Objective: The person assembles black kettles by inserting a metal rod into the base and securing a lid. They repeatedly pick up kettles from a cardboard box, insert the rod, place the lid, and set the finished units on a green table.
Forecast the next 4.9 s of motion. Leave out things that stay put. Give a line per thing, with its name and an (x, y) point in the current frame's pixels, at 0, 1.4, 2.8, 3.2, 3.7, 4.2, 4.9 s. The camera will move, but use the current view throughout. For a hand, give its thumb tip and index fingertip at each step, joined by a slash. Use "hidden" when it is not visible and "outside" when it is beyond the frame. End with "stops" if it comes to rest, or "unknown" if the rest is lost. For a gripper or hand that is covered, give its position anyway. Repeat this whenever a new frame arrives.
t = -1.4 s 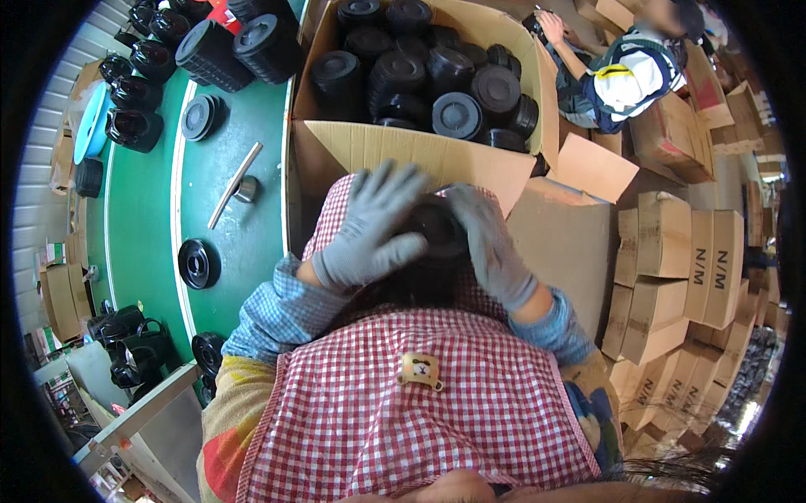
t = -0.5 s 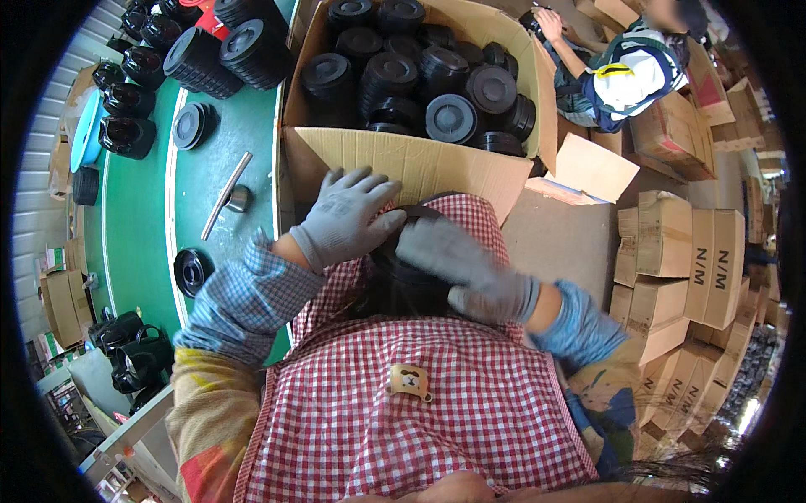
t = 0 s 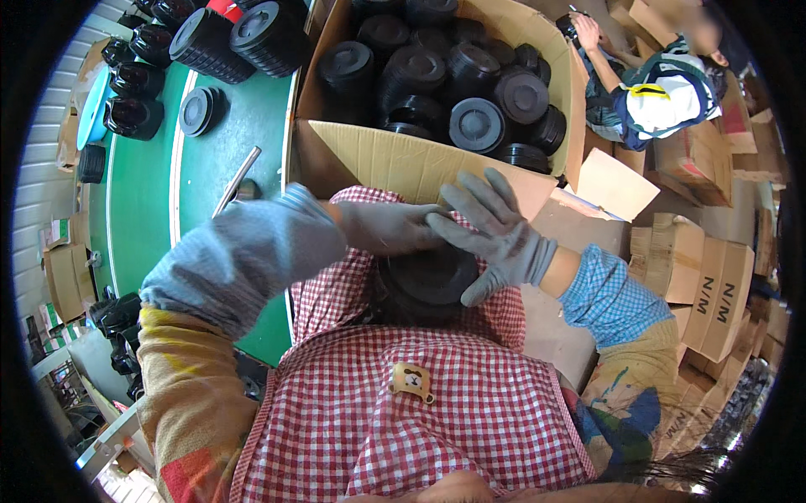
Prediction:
glossy black kettle: (422, 287) (414, 271) (420, 284) stops
metal T-handle socket wrench: (241, 184) (241, 184) (439, 275) (428, 268) (425, 264) (427, 262) (424, 253)
round black plastic base cap: (431, 268) (419, 246) (422, 269) stops
left hand: (439, 237)/(463, 221) (420, 208)/(432, 195) (403, 320)/(418, 264) (409, 305)/(415, 259) (400, 275)/(408, 251) (406, 228)/(396, 231) (445, 162)/(446, 152)
right hand: (451, 289)/(419, 233) (489, 202)/(478, 159) (469, 243)/(442, 230) (459, 243)/(440, 222) (441, 264)/(432, 243) (460, 279)/(421, 238) (421, 295)/(436, 211)

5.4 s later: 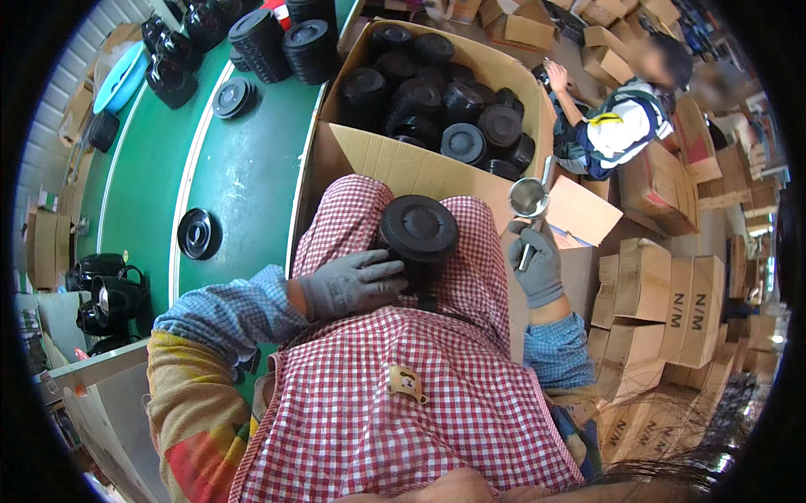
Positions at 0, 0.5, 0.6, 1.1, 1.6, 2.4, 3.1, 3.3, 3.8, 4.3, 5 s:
glossy black kettle: (416, 251) (364, 172) (275, 143) (157, 117) (156, 109) stops
metal T-handle socket wrench: (534, 205) (517, 202) (454, 169) (259, 165) stops
glossy black kettle: (120, 299) (120, 299) (120, 299) (120, 299) (120, 299) (127, 306) (298, 205) (409, 239) (414, 260) (425, 254) (414, 242)
left hand: (371, 298)/(392, 298) (314, 220)/(317, 200) (236, 180)/(235, 169) (162, 129)/(159, 133) (134, 161)/(120, 165) (114, 320)/(113, 316) (284, 162)/(316, 146) (425, 195)/(434, 184) (396, 301)/(399, 223) (399, 278)/(410, 223) (225, 129)/(213, 118)
right hand: (526, 229)/(523, 208) (502, 228)/(507, 200) (458, 197)/(460, 162) (289, 181)/(278, 154) (389, 159)/(389, 142) (452, 204)/(448, 180) (365, 190)/(362, 144) (430, 225)/(423, 198) (454, 290)/(443, 262) (426, 260)/(416, 224) (417, 221)/(417, 192)

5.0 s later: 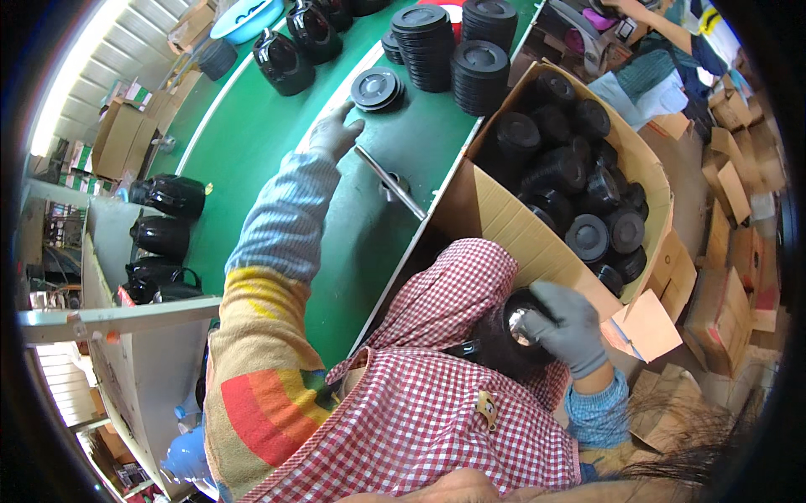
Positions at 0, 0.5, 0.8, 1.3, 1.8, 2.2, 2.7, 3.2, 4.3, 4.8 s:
glossy black kettle: (514, 334) (523, 340) (523, 340) (523, 340) (523, 340) (523, 340) (523, 340) (523, 340) (523, 340) (526, 322)
round black plastic base cap: (375, 88) (387, 105) (466, 140) (557, 307) (533, 326) (531, 326) (522, 318) (539, 320) (452, 150) (395, 137)
left hand: (362, 122)/(351, 103) (379, 120)/(379, 98) (422, 134)/(443, 121) (547, 260)/(563, 281) (539, 291)/(545, 307) (533, 301)/(541, 308) (521, 303)/(538, 291) (545, 337)/(564, 282) (427, 164)/(434, 142) (390, 88)/(375, 74)
right hand: (527, 319)/(537, 288) (580, 316)/(581, 298) (587, 271)/(596, 235) (592, 334)/(569, 303) (555, 341)/(547, 335) (557, 334)/(538, 329) (547, 319)/(533, 310) (585, 306)/(557, 277) (585, 283)/(577, 264) (526, 332)/(531, 294)

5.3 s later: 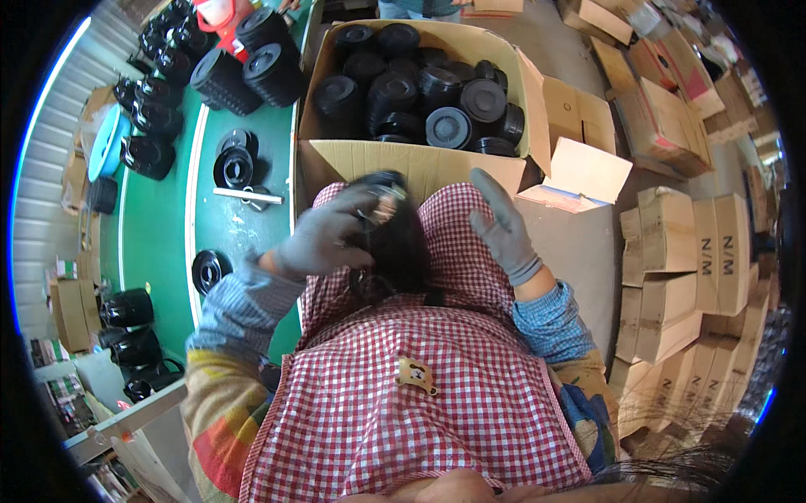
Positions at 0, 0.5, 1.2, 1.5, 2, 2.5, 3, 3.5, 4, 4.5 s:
glossy black kettle: (388, 235) (380, 252) (411, 281) (394, 267) (394, 252) (387, 257) stops
round black plastic base cap: (216, 361) (216, 361) (216, 361) (216, 361) (200, 335) (418, 170) (415, 227) (413, 246) (415, 246) (416, 237)
left hand: (364, 258)/(368, 235) (314, 252)/(330, 235) (416, 289)/(427, 267) (204, 312)/(199, 298) (185, 320)/(187, 315) (402, 186)/(397, 130) (383, 220)/(403, 204) (394, 232)/(407, 224) (393, 239)/(406, 232) (395, 248)/(405, 234)
right hand: (467, 219)/(476, 174) (398, 308)/(443, 209) (427, 230)/(405, 208) (433, 224)/(417, 205) (432, 208)/(418, 187) (448, 197)/(433, 157) (447, 239)/(429, 214) (425, 240)/(432, 243) (426, 234)/(425, 241) (424, 226)/(407, 205)

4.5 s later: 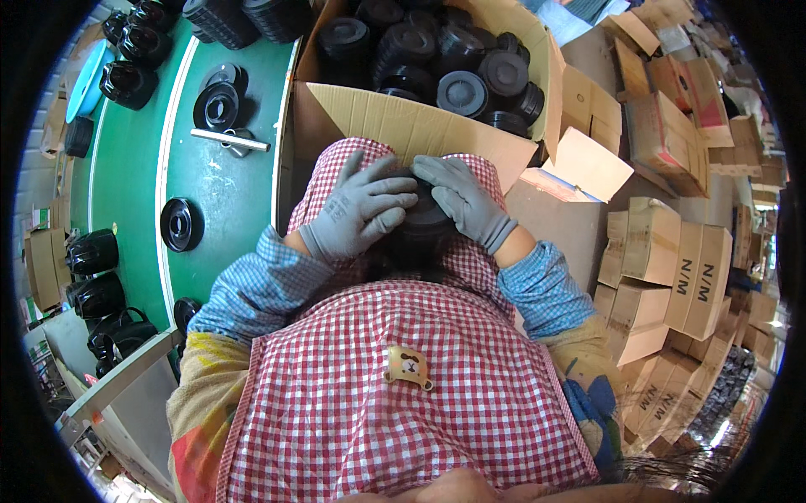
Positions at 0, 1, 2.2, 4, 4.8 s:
glossy black kettle: (416, 239) (421, 240) (406, 215) (409, 205) (413, 224)
left hand: (400, 215)/(411, 200) (393, 208)/(408, 195) (441, 179)/(455, 179) (451, 178)/(445, 182) (440, 201)/(453, 193)
right hand: (432, 193)/(416, 168) (410, 169)/(396, 148) (410, 261)/(368, 223) (398, 259)/(358, 239) (424, 235)/(392, 199)

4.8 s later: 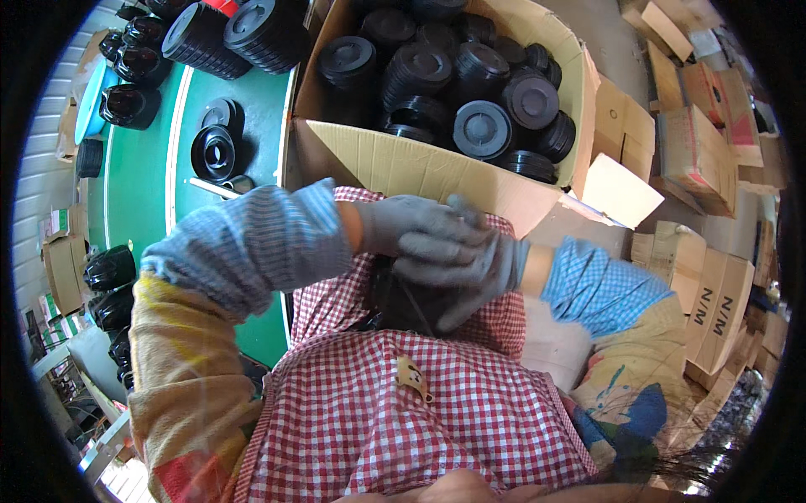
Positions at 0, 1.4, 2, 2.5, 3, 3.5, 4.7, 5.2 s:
metal T-handle socket wrench: (229, 189) (229, 189) (229, 189) (229, 189) (229, 189) (229, 189) (424, 250) (418, 266)
glossy black kettle: (413, 297) (179, 187) (121, 152) stops
glossy black kettle: (110, 268) (110, 268) (110, 268) (112, 271) (255, 191) (399, 284) (417, 296) (417, 296)
left hand: (448, 256)/(463, 244) (154, 251)/(163, 223) (121, 149)/(123, 155) (120, 258)/(118, 273) (239, 272)/(230, 268) (374, 311)/(370, 298) (383, 266)/(382, 247) (389, 329)/(389, 302)
right hand: (426, 303)/(393, 269) (392, 186)/(387, 139) (472, 218)/(471, 200) (446, 205)/(447, 188) (344, 140)/(312, 129) (440, 249)/(426, 212) (454, 254)/(432, 220) (444, 257)/(411, 234)

